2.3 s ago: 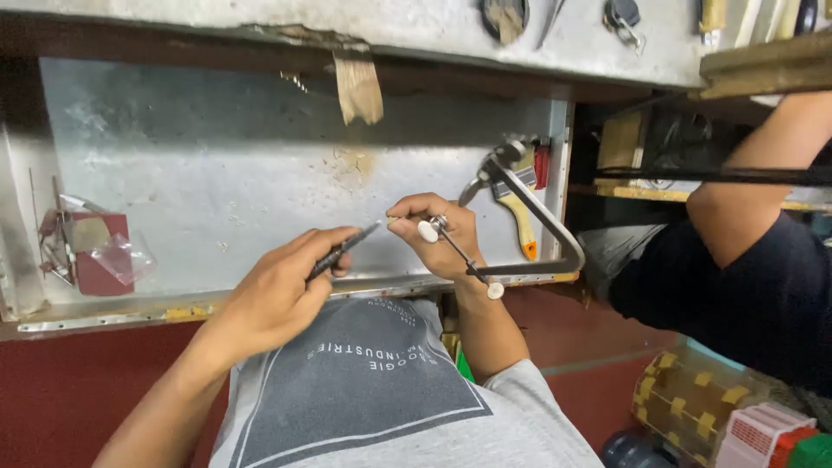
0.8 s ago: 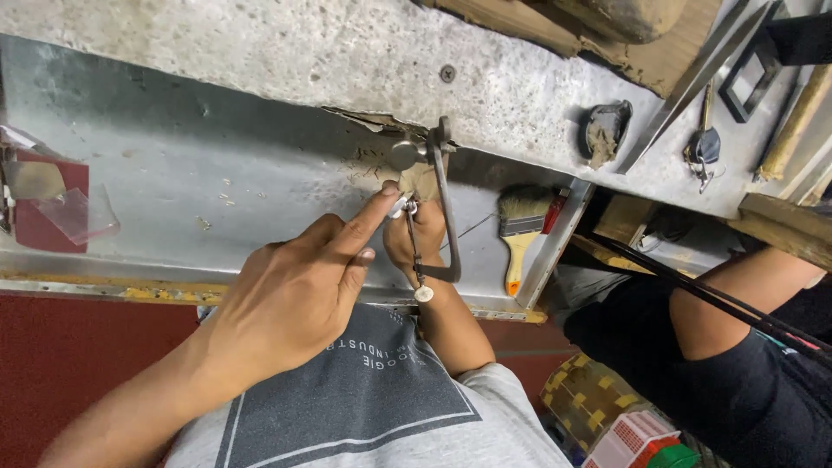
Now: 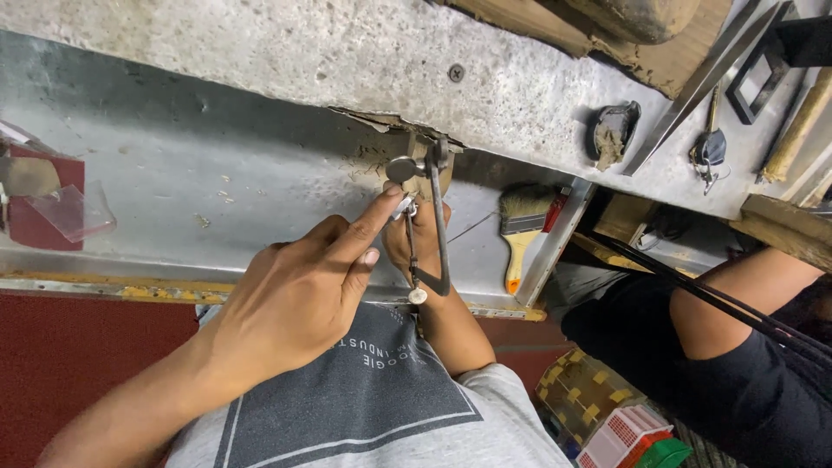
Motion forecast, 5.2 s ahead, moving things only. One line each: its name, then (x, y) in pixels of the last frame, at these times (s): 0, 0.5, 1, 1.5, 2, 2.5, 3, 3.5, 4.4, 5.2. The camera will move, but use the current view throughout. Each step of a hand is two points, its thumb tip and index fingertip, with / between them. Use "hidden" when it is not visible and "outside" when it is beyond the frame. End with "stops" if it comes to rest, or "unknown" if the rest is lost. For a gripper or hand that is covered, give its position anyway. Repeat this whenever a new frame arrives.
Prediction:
jeweler's saw: (435, 221) (422, 233) (422, 236) (419, 240) (421, 238) (414, 234) (404, 226) (395, 237) (389, 239) (402, 224)
right hand: (399, 199)/(398, 196) (407, 217)/(405, 225) (406, 222)/(406, 232) (413, 225)/(411, 238) (410, 219)/(419, 239) (414, 218)/(416, 231) (409, 216)/(424, 230) (405, 215)/(411, 232) (402, 209)/(417, 234) (406, 211)/(412, 228)

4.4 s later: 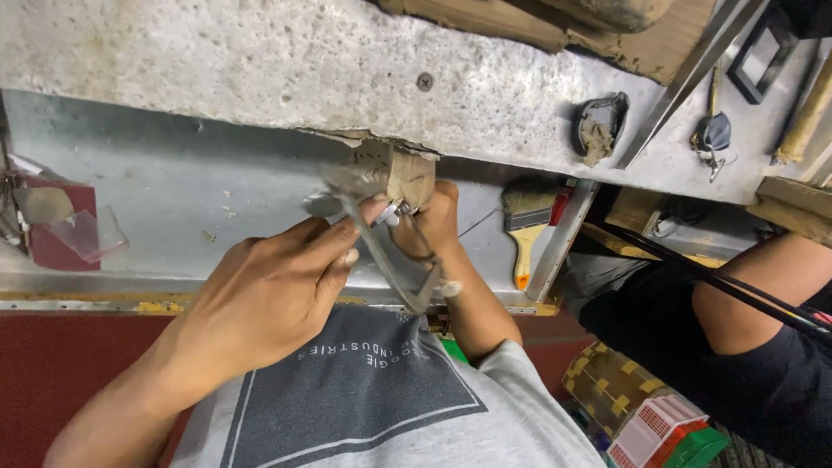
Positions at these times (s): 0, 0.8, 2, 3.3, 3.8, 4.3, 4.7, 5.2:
jeweler's saw: (387, 244) (399, 229) (414, 228) (420, 235) (410, 225) (405, 215) (402, 220) (394, 223)

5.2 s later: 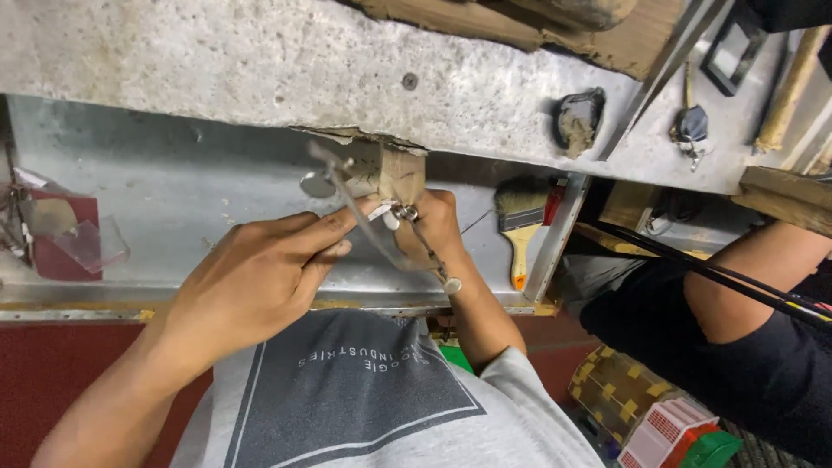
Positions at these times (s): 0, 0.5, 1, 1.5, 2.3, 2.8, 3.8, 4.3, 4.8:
jeweler's saw: (383, 224) (410, 212) (401, 218) (394, 221) (407, 223) (407, 220) (404, 223) (418, 220) (416, 233)
left hand: (333, 254)/(368, 203) (334, 263)/(369, 205) (336, 264)/(369, 206) (332, 259)/(367, 202) (346, 258)/(371, 204) (349, 261)/(368, 207) (350, 259)/(369, 206) (333, 262)/(366, 201) (340, 257)/(365, 201)
right hand: (404, 212)/(414, 225) (381, 201)/(384, 226) (394, 206)/(408, 228) (401, 216)/(417, 229) (390, 219)/(389, 234) (391, 218)/(396, 238) (388, 218)/(390, 231) (395, 214)/(399, 225) (395, 223)/(399, 237)

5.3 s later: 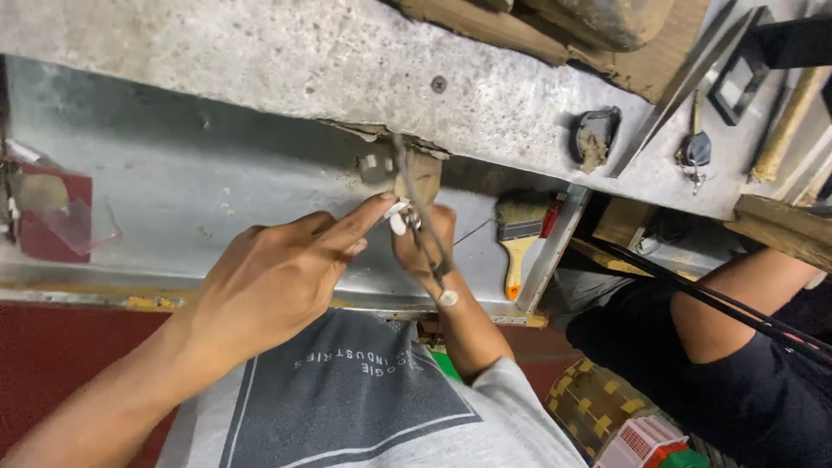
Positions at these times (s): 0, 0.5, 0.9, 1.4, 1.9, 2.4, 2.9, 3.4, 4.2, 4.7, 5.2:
jeweler's saw: (420, 218) (400, 224) (404, 218) (395, 225) (410, 219) (425, 232) (428, 238) (421, 232) (422, 227) (412, 219) (402, 212)
left hand: (333, 255)/(383, 197) (325, 253)/(386, 197) (328, 255)/(383, 199) (331, 251)/(382, 198) (334, 249)/(379, 197) (343, 250)/(379, 196) (346, 251)/(374, 213) (344, 252)/(378, 205) (347, 254)/(385, 199) stops
right hand: (408, 211)/(405, 229) (402, 211)/(413, 228) (395, 209)/(415, 233) (390, 204)/(415, 229) (394, 209)/(415, 229) (413, 228)/(413, 246) (407, 225)/(416, 248) (404, 223)/(414, 244) (404, 215)/(423, 247) (400, 212)/(396, 216) (406, 222)/(408, 225)

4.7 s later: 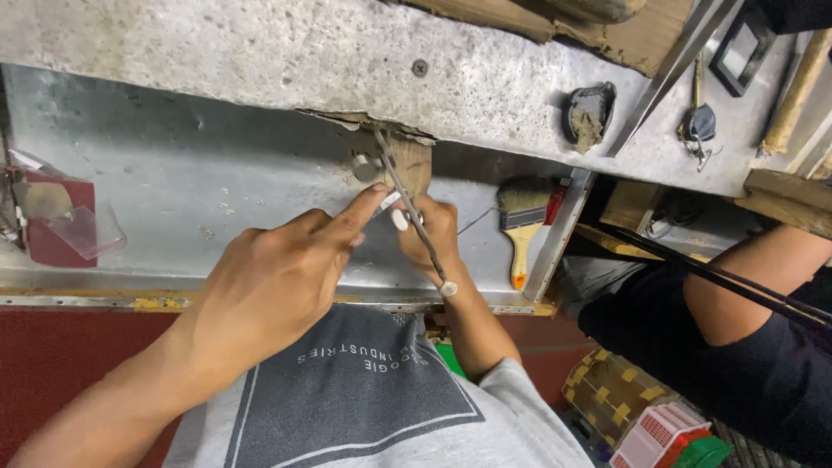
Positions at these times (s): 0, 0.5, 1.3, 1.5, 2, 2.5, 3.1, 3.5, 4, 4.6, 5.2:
jeweler's saw: (412, 212) (403, 205) (411, 230) (402, 210) (412, 220) (414, 229) (405, 210) (412, 228) (563, 321) (611, 360) (610, 346)
dark tweezers gripping a small metal piece: (381, 208) (383, 204) (382, 205) (378, 209) (379, 206) (380, 204) (382, 205) (382, 203) (375, 262) (375, 255) (377, 252)
left hand: (336, 249)/(377, 189) (333, 248)/(376, 189) (339, 246)/(376, 190) (328, 247)/(374, 189) (339, 246)/(371, 191) (344, 243)/(376, 187) (338, 247)/(377, 190) (342, 247)/(379, 190) (324, 293)/(368, 247) (338, 290)/(380, 232) (345, 287)/(381, 230)
right hand: (400, 205)/(396, 209) (407, 215)/(409, 218) (399, 219)/(412, 234) (395, 201)/(409, 215) (402, 217)/(407, 226) (407, 214)/(420, 238) (401, 207)/(417, 227) (408, 218)/(419, 240) (404, 257)/(397, 235) (412, 246)/(422, 235) (412, 243)/(420, 226)

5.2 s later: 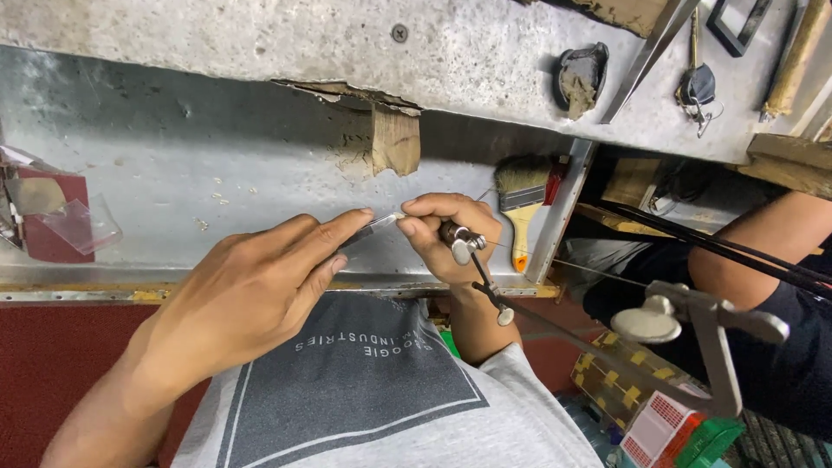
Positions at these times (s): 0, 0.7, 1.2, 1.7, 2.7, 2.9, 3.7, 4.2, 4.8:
jeweler's saw: (605, 319) (603, 319) (522, 212) (398, 215) (391, 210) (390, 206) (381, 188) (376, 158) (391, 166)
dark tweezers gripping a small metal piece: (364, 231) (366, 232) (351, 193) hidden hidden hidden hidden hidden hidden
left hand: (333, 269)/(367, 209) (332, 268)/(369, 212) (327, 236)/(353, 170) (328, 233)/(362, 163) (321, 237)/(364, 169) (321, 236)/(366, 171) stops
right hand: (401, 223)/(409, 206) (399, 220)/(404, 208) (406, 209)/(401, 195) (407, 225)/(403, 225) (404, 225)/(393, 222) (396, 220)/(391, 216) (390, 214)/(385, 205) (384, 199)/(383, 200) (389, 207)/(381, 202)

